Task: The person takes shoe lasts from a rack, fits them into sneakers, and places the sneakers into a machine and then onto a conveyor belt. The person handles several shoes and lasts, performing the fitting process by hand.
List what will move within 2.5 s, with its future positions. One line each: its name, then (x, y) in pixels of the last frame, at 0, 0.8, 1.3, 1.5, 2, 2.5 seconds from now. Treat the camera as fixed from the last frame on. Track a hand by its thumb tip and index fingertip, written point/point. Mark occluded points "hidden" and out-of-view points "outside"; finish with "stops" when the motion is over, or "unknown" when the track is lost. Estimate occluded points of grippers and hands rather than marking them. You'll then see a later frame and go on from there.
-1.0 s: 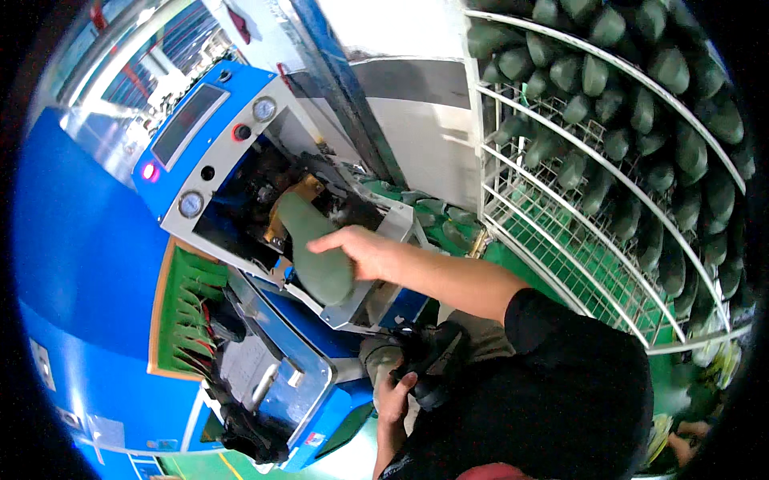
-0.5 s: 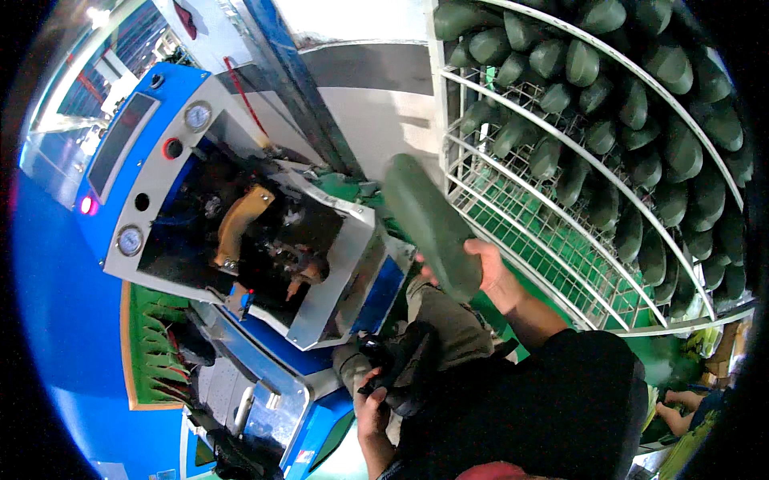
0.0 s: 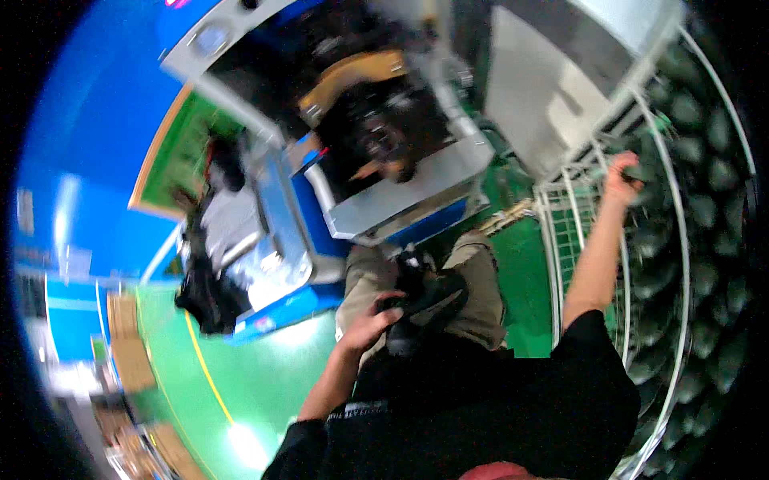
black sneaker with gray panels: (425, 307) (322, 338) (211, 302) (220, 277) (214, 292) outside
black sneaker with gray panels: (209, 296) (209, 296) (209, 296) (209, 296) (193, 324) outside
left hand: (400, 312)/(404, 293) (265, 363)/(285, 343) (201, 358)/(205, 339) (232, 309)/(221, 305) (237, 315)/(228, 315) outside
right hand: (648, 185)/(642, 164) (459, 254)/(465, 234) (387, 209)/(391, 195) (389, 201)/(393, 188) (386, 175)/(396, 165) (391, 189)/(401, 184)

